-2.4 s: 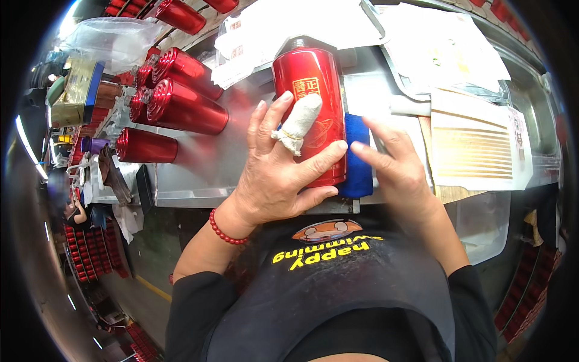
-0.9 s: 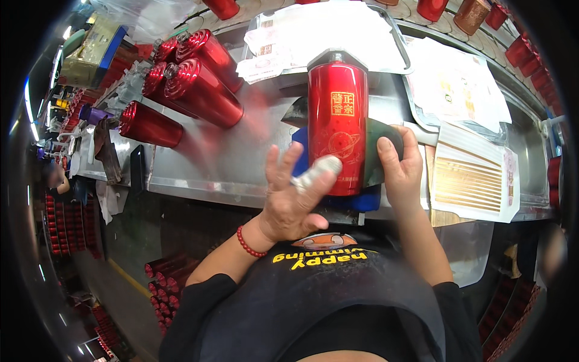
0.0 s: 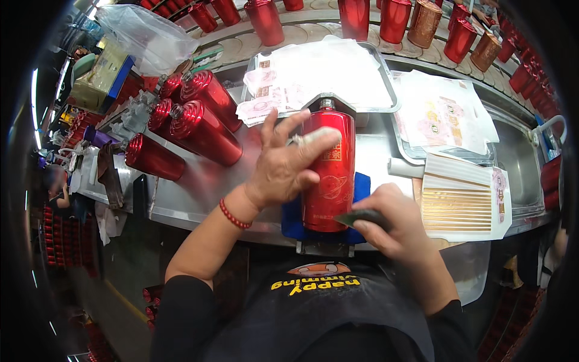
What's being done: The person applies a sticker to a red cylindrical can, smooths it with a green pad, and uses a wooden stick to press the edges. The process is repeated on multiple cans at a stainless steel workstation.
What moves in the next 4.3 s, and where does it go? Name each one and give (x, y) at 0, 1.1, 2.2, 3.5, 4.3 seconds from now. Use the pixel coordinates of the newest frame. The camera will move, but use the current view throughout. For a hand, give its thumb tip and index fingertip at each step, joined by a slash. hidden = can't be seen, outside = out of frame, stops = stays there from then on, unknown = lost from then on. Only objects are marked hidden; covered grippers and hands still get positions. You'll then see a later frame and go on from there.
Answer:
green smoothing pad: (362, 219) (374, 161) (355, 182) (338, 208) hidden
dark green smoothing pad: hidden (275, 151) (299, 174) (284, 178) hidden
left hand: (323, 181)/(332, 136) (274, 150)/(276, 140) (296, 177)/(293, 165) (281, 171)/(276, 157) (344, 231)/(340, 185)
right hand: (355, 228)/(356, 213) (371, 143)/(372, 144) (355, 170)/(356, 152) (351, 217)/(342, 208) (445, 187)/(435, 173)

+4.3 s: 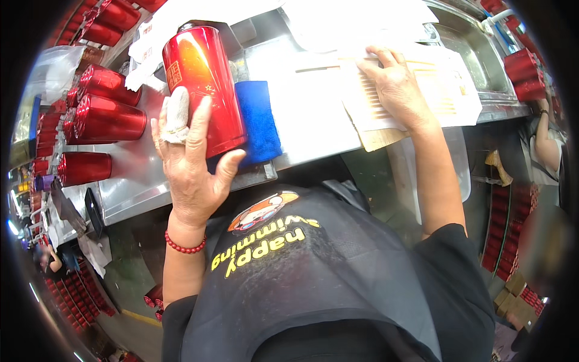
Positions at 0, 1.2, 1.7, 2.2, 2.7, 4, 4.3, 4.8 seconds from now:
thin gold sticker strip: hidden hidden (315, 67) (269, 121) (231, 150) (280, 119) (282, 119) (287, 122)
left hand: (247, 151)/(214, 100) (339, 62)/(326, 60) (308, 81)/(299, 73) (243, 154)/(194, 109) (215, 152)/(210, 154) (230, 159)/(240, 153) (214, 172)/(226, 162) (210, 183)/(210, 174)
right hand: (379, 73)/(360, 60) (341, 58)/(340, 52) (330, 79)/(333, 74) (286, 122)/(286, 115) (251, 151)/(252, 140) (291, 123)/(300, 122) stops

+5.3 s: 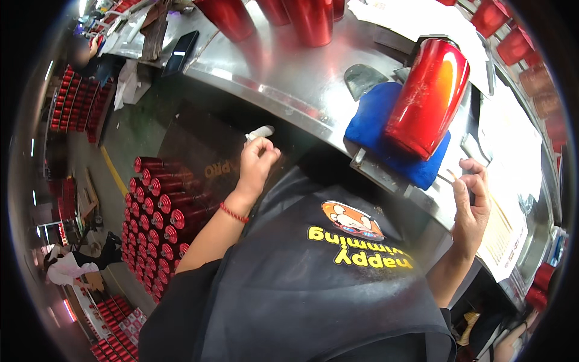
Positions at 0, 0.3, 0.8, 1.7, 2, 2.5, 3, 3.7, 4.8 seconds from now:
thin gold sticker strip: (449, 176) (453, 175) (452, 169) (453, 170) (451, 175) (454, 178) (455, 180) hidden (416, 158)
left hand: (276, 152)/(270, 153) (272, 139)/(274, 132) (366, 90)/(356, 64) (345, 125)/(344, 86) (351, 89)/(336, 51) (367, 96)/(367, 66) (316, 50)/(349, 58) (386, 134)/(381, 92) (403, 158)/(409, 91)
right hand: (454, 182)/(456, 187) (458, 184)/(461, 189) (459, 178)/(462, 182) (464, 167)/(466, 173) (465, 175)/(467, 182) (471, 182)/(472, 188) (468, 182)/(470, 189) (466, 174)/(466, 176) (426, 172)/(434, 164)

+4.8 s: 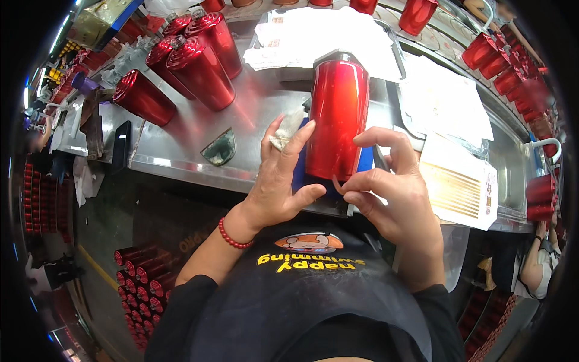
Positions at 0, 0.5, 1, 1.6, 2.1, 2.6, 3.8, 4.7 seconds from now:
thin gold sticker strip: (337, 184) (335, 174) (335, 176) (336, 177) (338, 178) (344, 179) (347, 179) (349, 179)
left hand: (328, 186)/(313, 124) (312, 165)/(306, 162) (322, 169)/(303, 143) (317, 166)/(303, 145) (311, 188)/(315, 183) (310, 192)/(324, 191) (315, 188)/(325, 192) (316, 188)/(328, 193)
right hand: (352, 190)/(354, 182) (350, 179)/(357, 176) (350, 177)/(357, 176) (351, 178)/(359, 178) (354, 182)/(364, 182) (366, 183)/(376, 186) (357, 184)/(370, 182) (360, 187)/(374, 184)

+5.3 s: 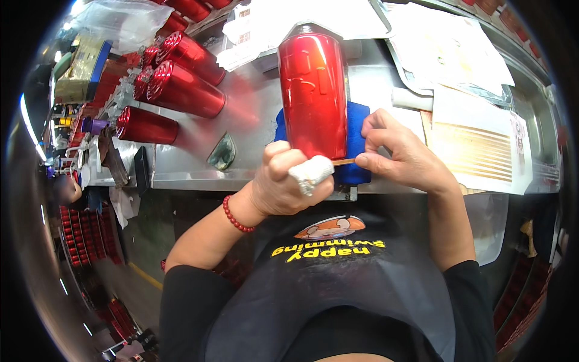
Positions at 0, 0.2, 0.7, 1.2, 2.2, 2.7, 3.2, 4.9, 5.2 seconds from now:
thin gold sticker strip: (343, 162) (347, 162) (337, 163) (336, 164) (337, 163) (321, 164) (331, 163) (317, 165) (318, 165)
left hand: (314, 179)/(325, 182) (317, 175)/(330, 181) (309, 176)/(319, 181) (309, 180)/(319, 181) (313, 184)/(322, 183) (313, 164)/(297, 121) (324, 159)/(288, 101) (294, 153)/(279, 118) (303, 158)/(284, 121)
right hand: (359, 165)/(374, 159) (358, 165)/(374, 160) (356, 164)/(371, 158) (353, 164)/(372, 159) (353, 163)/(367, 157) (365, 156)/(368, 145) (360, 184)/(342, 162) (363, 183)/(336, 165) (364, 183)/(336, 164)

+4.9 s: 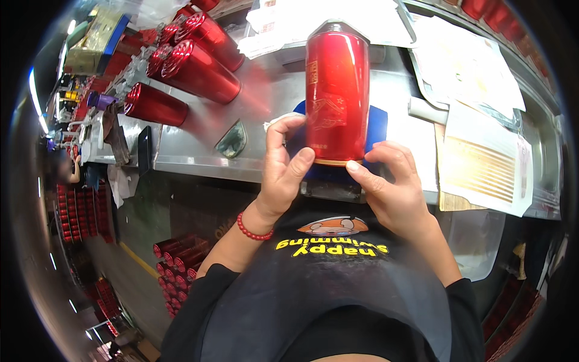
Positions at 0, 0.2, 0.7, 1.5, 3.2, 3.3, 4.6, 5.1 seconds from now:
red bottle with gold label: (337, 96) (337, 97) (337, 96) (337, 96) (336, 97) (336, 97) (330, 108) (332, 104)
thin gold sticker strip: (332, 163) (333, 163) (332, 163) (346, 162) (336, 165) (335, 165) (331, 183) (332, 175)
translucent printed decal sheet: hidden hidden hidden hidden (463, 60) (463, 60) (451, 69) (452, 53)
left hand: (309, 149)/(297, 112) (318, 154)/(302, 115) (313, 157)/(297, 121) (314, 177)/(333, 173) (343, 165)/(317, 107) (343, 165)/(315, 108) (330, 179)/(296, 119) (333, 171)/(297, 111)
right hand: (373, 186)/(350, 165) (373, 186)/(350, 164) (375, 187)/(353, 163) (389, 171)/(393, 134) (444, 94)/(433, 85) (449, 94)/(438, 87) (436, 34)/(438, 24) (452, 11)/(455, 11)

